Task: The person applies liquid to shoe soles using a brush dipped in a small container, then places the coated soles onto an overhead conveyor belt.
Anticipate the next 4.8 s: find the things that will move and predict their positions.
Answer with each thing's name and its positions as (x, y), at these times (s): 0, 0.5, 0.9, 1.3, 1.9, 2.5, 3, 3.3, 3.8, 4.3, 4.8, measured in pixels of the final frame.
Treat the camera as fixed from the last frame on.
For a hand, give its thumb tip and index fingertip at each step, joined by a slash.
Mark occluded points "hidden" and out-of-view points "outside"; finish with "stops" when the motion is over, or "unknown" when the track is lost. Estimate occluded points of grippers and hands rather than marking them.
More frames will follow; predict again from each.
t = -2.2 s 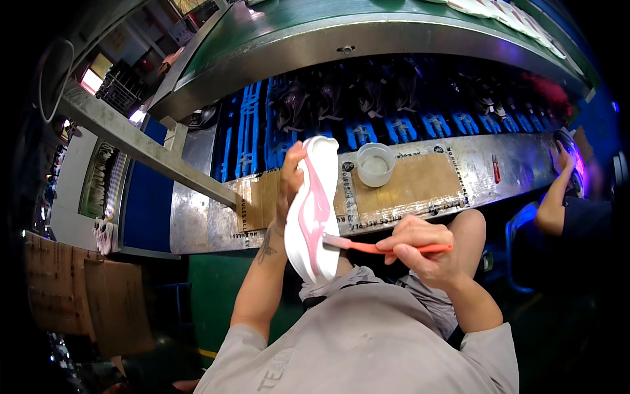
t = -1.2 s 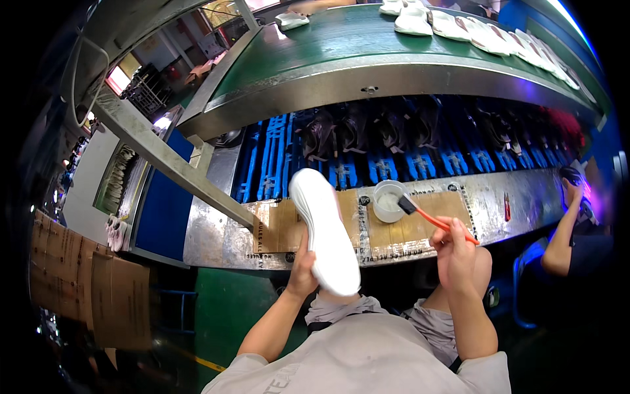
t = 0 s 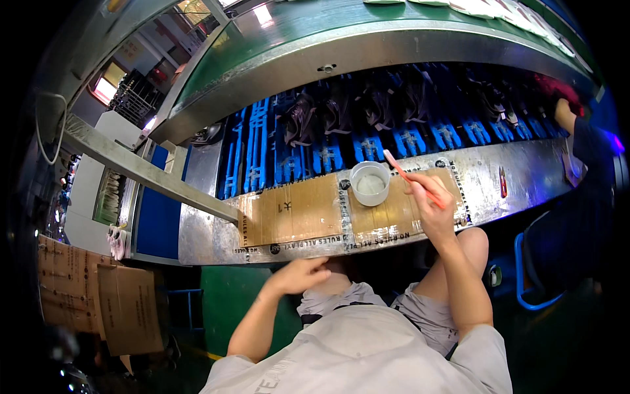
orange-handled brush: (411, 181) (380, 187) stops
left hand: (326, 277)/(325, 262) (338, 275)/(320, 280) (349, 279)/(333, 280) (354, 271)/(341, 267) (348, 268)/(336, 273) (344, 266)/(330, 259) stops
right hand: (416, 183)/(411, 175) (379, 203)/(377, 182) (438, 236)/(429, 220) (404, 284)/(408, 285) (380, 287)/(381, 286) (376, 289)/(377, 288) stops

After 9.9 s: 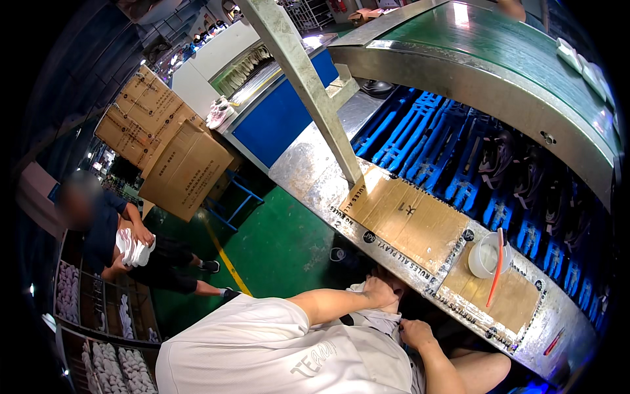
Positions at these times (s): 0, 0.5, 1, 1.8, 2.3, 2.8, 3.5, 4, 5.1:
orange-handled brush: (497, 268) (497, 268) (497, 268) (497, 268) (500, 257) (503, 274) (513, 290) (472, 305) (480, 312)
white and pink shoe sole: hidden hidden hidden (363, 179) (363, 182) (407, 284) (427, 279) (439, 244) (400, 253)
left hand: (400, 292)/(390, 269) (400, 293)/(393, 271) (401, 292)/(392, 282) (355, 195)/(342, 178) (352, 188)/(350, 181) (387, 270)/(418, 292) (403, 295)/(440, 284) (420, 271)/(453, 244) (448, 326)/(472, 251)
right hand: (404, 332)/(403, 328) (405, 331)/(404, 328) (406, 329)/(406, 326) (494, 318)/(510, 300) (492, 280)/(498, 268) (506, 277)/(504, 274) (517, 305)/(518, 294) (482, 321)/(481, 311) (493, 328)/(484, 319)

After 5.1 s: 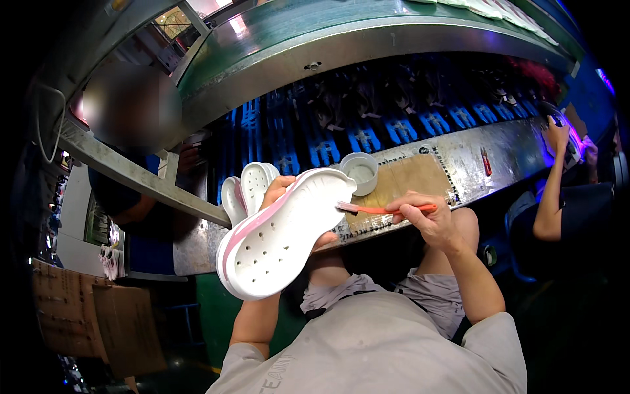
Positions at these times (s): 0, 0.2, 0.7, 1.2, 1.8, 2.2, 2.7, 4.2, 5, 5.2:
orange-handled brush: (386, 210) (382, 212) (373, 217) (373, 256) (423, 185) (435, 197) (419, 204) (369, 196) (370, 236) (372, 228)
white and pink shoe sole: (283, 233) (285, 226) (297, 227) (306, 213) (319, 237) (240, 15) (259, 15) (259, 15) hidden hidden
white and pink shoe sole: (256, 186) (256, 186) (256, 186) (256, 186) (256, 186) (256, 186) (269, 210) (324, 276) (277, 205) (263, 200)
left hand: (350, 238)/(313, 183) (347, 238)/(313, 184) (342, 222)/(302, 186) (333, 207)/(304, 177) (309, 241)/(316, 226) (210, 12)/(229, 10) (258, 200)/(242, 198) (311, 253)/(351, 261) (254, 206)/(278, 183) (263, 221)/(257, 178)
right hand: (402, 206)/(390, 209) (401, 208)/(385, 213) (393, 215)/(377, 217) (384, 252)/(364, 256) (452, 186)/(431, 184) (458, 202)/(442, 197) (437, 204)/(424, 203) (380, 192)/(372, 194) (384, 230)/(375, 232) (382, 223)/(375, 227)

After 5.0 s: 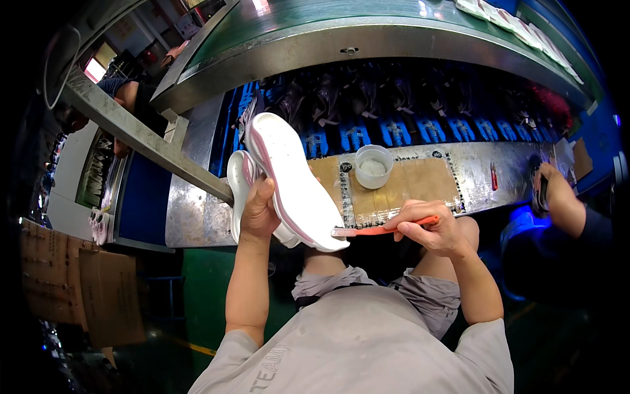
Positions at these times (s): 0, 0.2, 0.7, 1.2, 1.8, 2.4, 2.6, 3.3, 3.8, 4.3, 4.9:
orange-handled brush: (384, 230) (387, 222) (378, 219) (421, 194) (438, 208) (433, 209) (428, 193) (400, 156) (396, 164) (393, 170) (383, 225)
white and pink shoe sole: (294, 183) (281, 175) (296, 185) (311, 197) outside outside outside outside hidden hidden hidden
white and pink shoe sole: (243, 177) (243, 177) (243, 177) (243, 177) (243, 177) (279, 192) (276, 194) (288, 190) (328, 224) (324, 236) (292, 174)
left hand: (269, 180)/(296, 161) (277, 198)/(274, 153) (324, 224)/(303, 166) (299, 217)/(307, 208) outside (277, 196)/(256, 186) (277, 202)/(254, 192) (280, 193)/(264, 190) (300, 219)/(330, 208) (291, 224)/(346, 226) (277, 198)/(292, 159)
right hand: (399, 226)/(390, 227) (398, 218)/(389, 222) (400, 207)/(382, 216) (444, 192)/(430, 193) (458, 203)/(448, 209) (450, 207)/(439, 209) (447, 191)/(435, 191) (403, 156)/(403, 156) (417, 161)/(406, 161) (404, 161)/(397, 166) (396, 222)/(388, 222)

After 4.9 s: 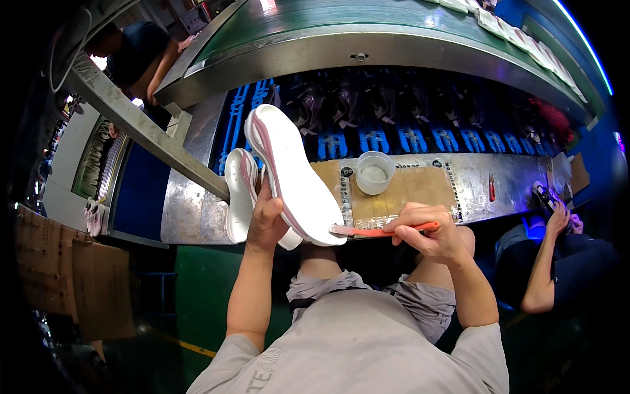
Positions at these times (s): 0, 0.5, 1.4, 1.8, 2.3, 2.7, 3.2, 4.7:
orange-handled brush: (384, 231) (376, 217) (431, 214) (412, 195) (395, 165) (402, 163) (378, 184) (358, 207)
white and pink shoe sole: (294, 176) (291, 166) outside outside outside hidden hidden hidden
white and pink shoe sole: (287, 236) (287, 236) (287, 236) (283, 202) (290, 209) (304, 221) (312, 246) (288, 167)
left hand: (278, 201)/(293, 161) (322, 222)/(286, 160) outside (288, 194)/(262, 181) (276, 207)/(289, 195) (278, 212)/(313, 204) (282, 218)/(335, 230) (307, 212)/(283, 159)
right hand: (397, 229)/(389, 228) (396, 205)/(377, 217) (454, 219)/(439, 216) (427, 192)/(418, 193) (398, 162)/(397, 162) (411, 165)/(407, 163) (390, 177)/(382, 181) (379, 196)/(358, 206)

